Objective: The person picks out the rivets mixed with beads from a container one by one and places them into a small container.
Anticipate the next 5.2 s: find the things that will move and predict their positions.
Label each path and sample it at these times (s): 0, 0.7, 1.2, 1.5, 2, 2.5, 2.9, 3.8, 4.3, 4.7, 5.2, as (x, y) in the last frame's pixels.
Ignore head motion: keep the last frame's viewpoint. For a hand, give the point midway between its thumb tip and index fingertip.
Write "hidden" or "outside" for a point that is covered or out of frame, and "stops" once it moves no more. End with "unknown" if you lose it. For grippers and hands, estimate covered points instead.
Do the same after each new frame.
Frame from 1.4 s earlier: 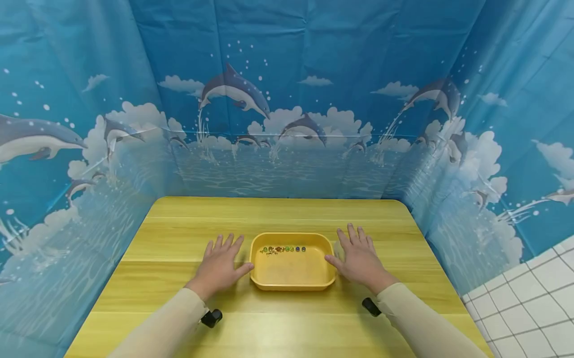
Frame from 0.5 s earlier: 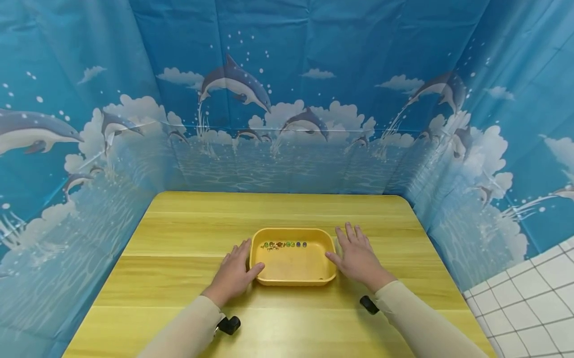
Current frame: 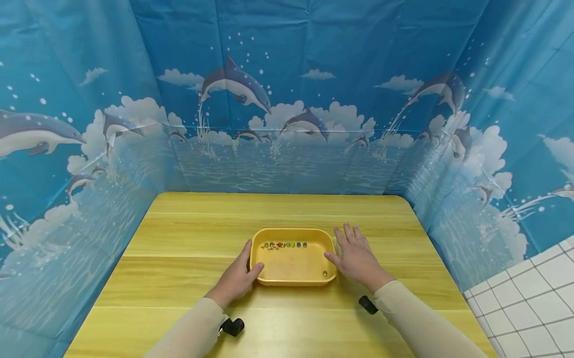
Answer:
right hand: (339, 241) (325, 241) (304, 242) (299, 241) (291, 241) (285, 242) (280, 246) (280, 254) stops

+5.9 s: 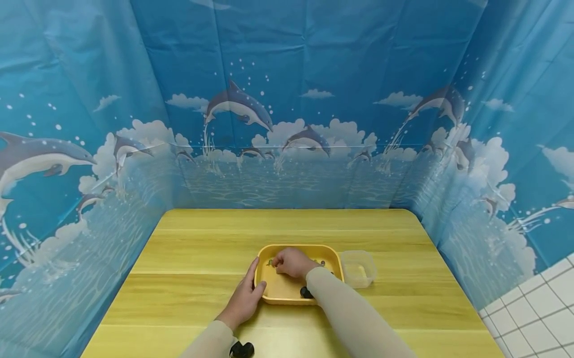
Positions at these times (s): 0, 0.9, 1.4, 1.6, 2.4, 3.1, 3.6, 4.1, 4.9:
small metal rivet: hidden (274, 269) (274, 269) (274, 269) (276, 263) (291, 253) (304, 250) (314, 249) (330, 252)
right hand: (283, 269) (283, 272) (284, 273) (284, 273) (288, 265) (299, 253) (312, 250) (323, 250) (338, 252)

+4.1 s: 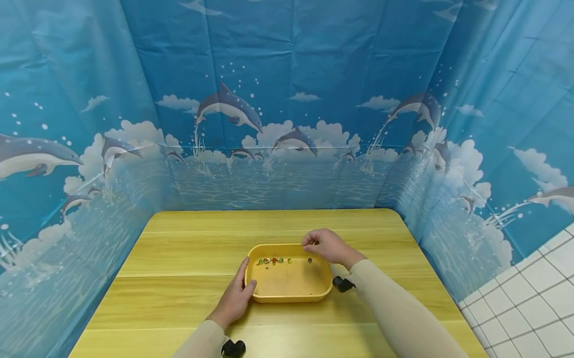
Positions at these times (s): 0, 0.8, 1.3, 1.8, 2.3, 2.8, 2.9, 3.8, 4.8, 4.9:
small metal rivet: (303, 247) (319, 249) (335, 251) (343, 255) (345, 256) (345, 256) (345, 256) hidden hidden hidden
right hand: (312, 247) (327, 249) (342, 252) (351, 255) (353, 256) (354, 257) (354, 257) (353, 255) (315, 248) (311, 249)

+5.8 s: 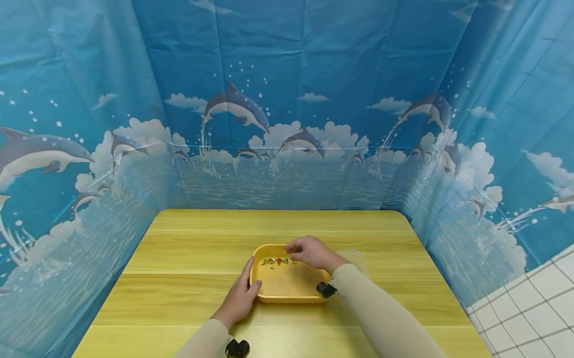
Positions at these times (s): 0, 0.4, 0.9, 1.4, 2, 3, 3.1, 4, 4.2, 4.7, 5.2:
right hand: (295, 253) (289, 256) (283, 259) (280, 264) (277, 271) stops

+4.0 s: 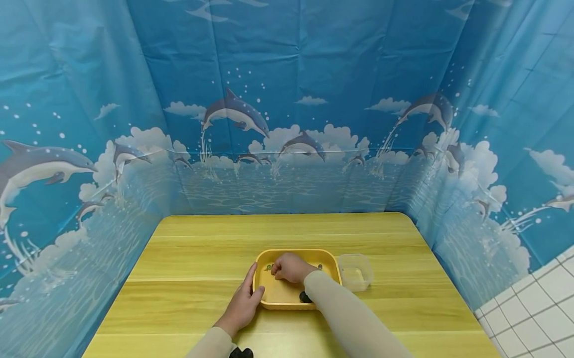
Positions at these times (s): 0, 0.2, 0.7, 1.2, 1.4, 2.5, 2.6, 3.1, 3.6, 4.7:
small metal rivet: (274, 274) (274, 274) (274, 274) (274, 275) (274, 275) (273, 274) (273, 275) (274, 274) (276, 269) (283, 262)
right hand: (282, 276) (282, 276) (282, 277) (282, 277) (282, 277) (282, 276) (282, 277) (283, 275) (285, 271) (291, 261)

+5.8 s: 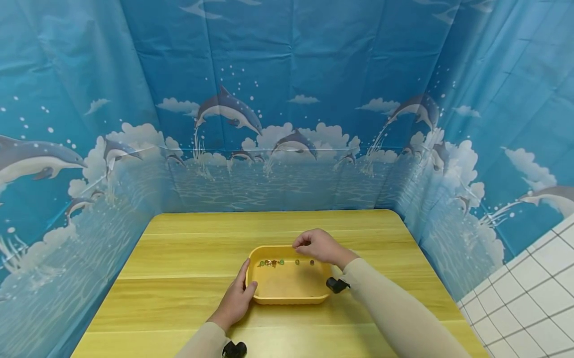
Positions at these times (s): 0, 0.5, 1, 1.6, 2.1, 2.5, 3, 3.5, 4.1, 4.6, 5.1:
small metal rivet: (294, 249) (307, 248) (323, 249) (338, 254) (342, 256) (341, 256) hidden hidden hidden hidden hidden
right hand: (303, 250) (315, 249) (331, 249) (346, 254) (351, 257) (351, 257) (352, 257) (347, 252) (320, 249) (299, 251) (285, 253)

